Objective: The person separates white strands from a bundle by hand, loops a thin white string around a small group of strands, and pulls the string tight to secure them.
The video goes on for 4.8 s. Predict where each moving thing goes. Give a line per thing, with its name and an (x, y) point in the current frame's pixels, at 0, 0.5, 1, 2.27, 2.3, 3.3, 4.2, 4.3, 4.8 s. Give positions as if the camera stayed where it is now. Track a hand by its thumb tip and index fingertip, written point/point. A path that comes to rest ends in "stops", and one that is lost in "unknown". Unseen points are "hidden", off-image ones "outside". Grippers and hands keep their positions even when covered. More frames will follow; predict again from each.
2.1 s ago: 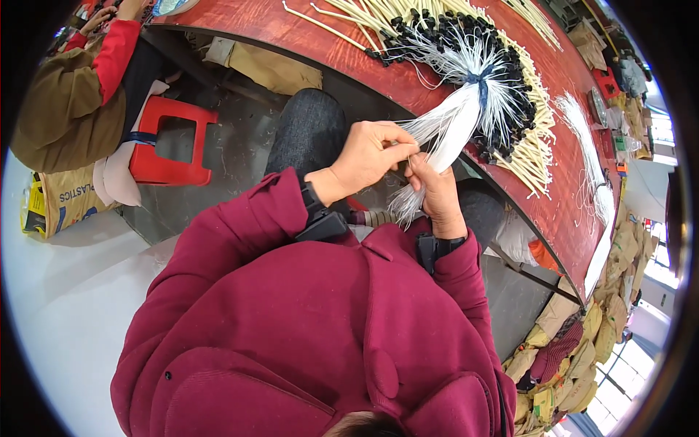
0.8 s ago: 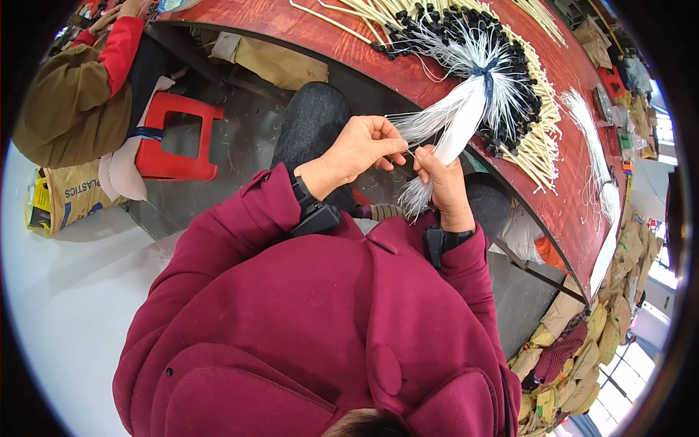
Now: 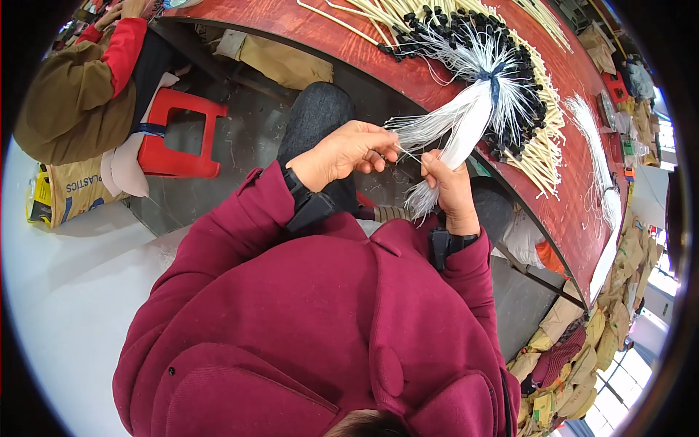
left hand: (396, 136)/(395, 147) (392, 152)/(388, 158) (392, 147)/(387, 142) (406, 156)/(411, 146) (405, 156)/(410, 148) (402, 139)/(401, 143) (394, 137)/(393, 149) (392, 134)/(392, 146) (388, 144)/(384, 151)

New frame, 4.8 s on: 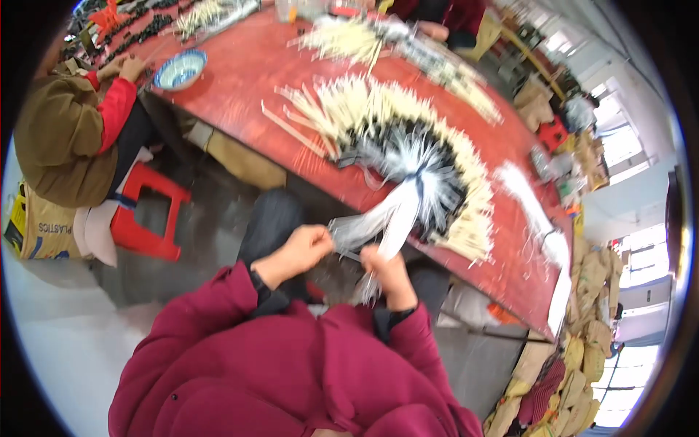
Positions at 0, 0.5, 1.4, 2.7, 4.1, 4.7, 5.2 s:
left hand: (334, 244)/(330, 249) (300, 199)/(300, 200) (362, 252)/(364, 259) (356, 257)/(353, 257) (345, 241)/(344, 249) (327, 230)/(326, 232) (358, 268)/(356, 270)
right hand: (369, 252)/(370, 266) (371, 243)/(374, 263) (370, 239)/(365, 249) (368, 244)/(366, 257) (371, 246)/(373, 262) (372, 243)/(371, 259) (373, 242)/(362, 250)

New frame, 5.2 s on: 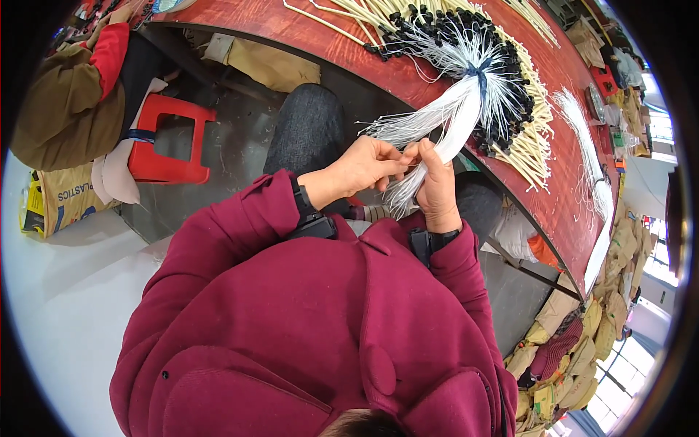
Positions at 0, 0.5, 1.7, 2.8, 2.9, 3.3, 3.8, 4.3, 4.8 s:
left hand: (406, 173)/(404, 175) (402, 159)/(399, 164) (411, 142)/(412, 146) (406, 158)/(402, 159) (407, 156)/(402, 157) (398, 144)/(393, 145) (400, 149)/(393, 157) (394, 146)/(392, 153) (374, 126)/(373, 131)

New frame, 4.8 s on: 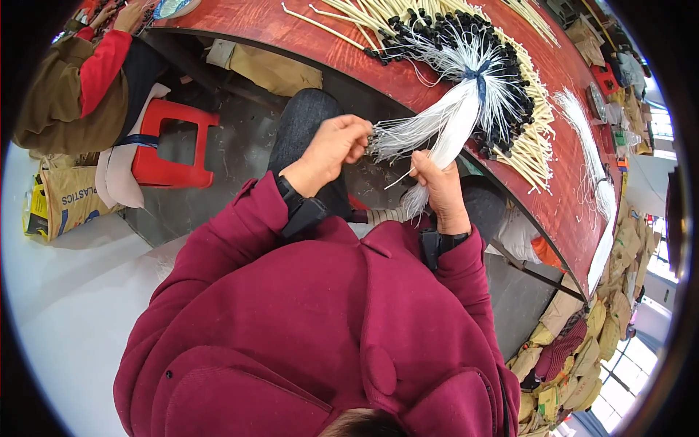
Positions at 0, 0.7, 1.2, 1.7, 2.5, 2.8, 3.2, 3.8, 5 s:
left hand: (375, 130)/(374, 135) (391, 169)/(390, 172) (408, 161)/(408, 167) (397, 159)/(401, 156) (406, 161)/(401, 160) (402, 150)/(399, 152) (398, 140)/(395, 150) (390, 145)/(388, 158) (389, 157)/(387, 169)

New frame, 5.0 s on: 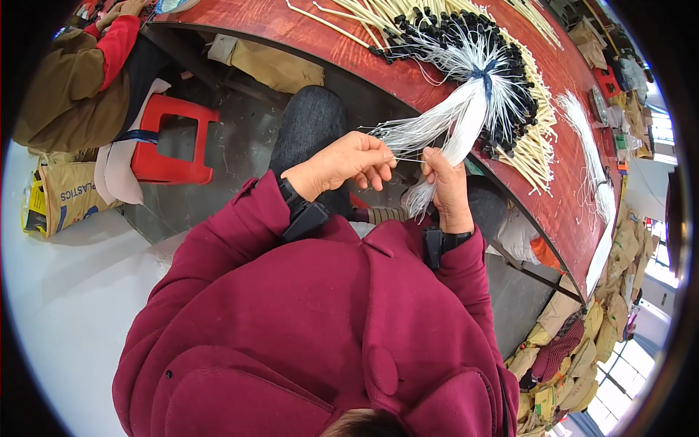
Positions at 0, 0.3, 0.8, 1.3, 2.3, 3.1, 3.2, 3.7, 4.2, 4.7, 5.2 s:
left hand: (392, 156)/(390, 168) (395, 153)/(393, 162) (388, 150)/(384, 155) (399, 150)/(397, 153) (399, 154)/(395, 156) (399, 151)/(397, 158) (399, 151)/(397, 157) (401, 148)/(399, 154) (397, 140)/(395, 148) (401, 149)/(399, 152) (402, 151)/(399, 156)
right hand: (428, 151)/(430, 165) (428, 149)/(428, 164) (422, 152)/(418, 155) (409, 160)/(406, 160) (407, 160)/(405, 157) (408, 158)/(406, 154) (407, 159)/(406, 155) (405, 159)/(403, 157) (408, 158)/(405, 158) (405, 160)/(402, 154) (408, 157)/(407, 152)

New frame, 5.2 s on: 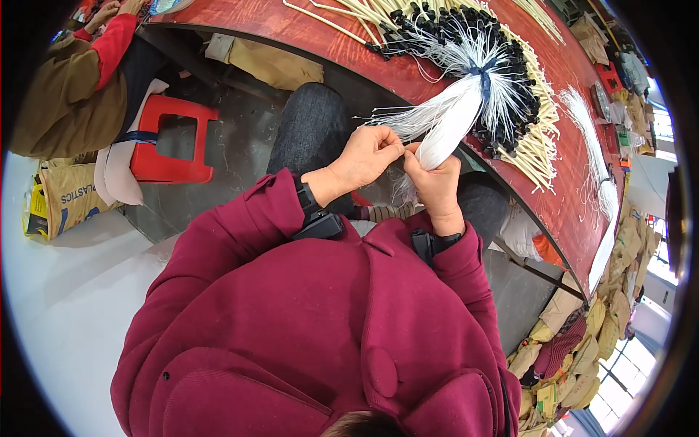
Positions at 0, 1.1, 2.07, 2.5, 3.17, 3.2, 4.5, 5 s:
left hand: (401, 149)/(398, 154) (397, 141)/(395, 145) (400, 140)/(391, 141) (397, 139)/(395, 148) (394, 152)/(390, 157) (395, 153)/(391, 158) (392, 133)/(389, 138) (376, 133)/(372, 132)
right hand: (408, 155)/(406, 150) (405, 155)/(404, 153) (403, 157)/(404, 159) (405, 156)/(405, 157) (402, 157)/(404, 156) (402, 157)/(404, 156) (411, 154)/(404, 153) (426, 151)/(409, 152)

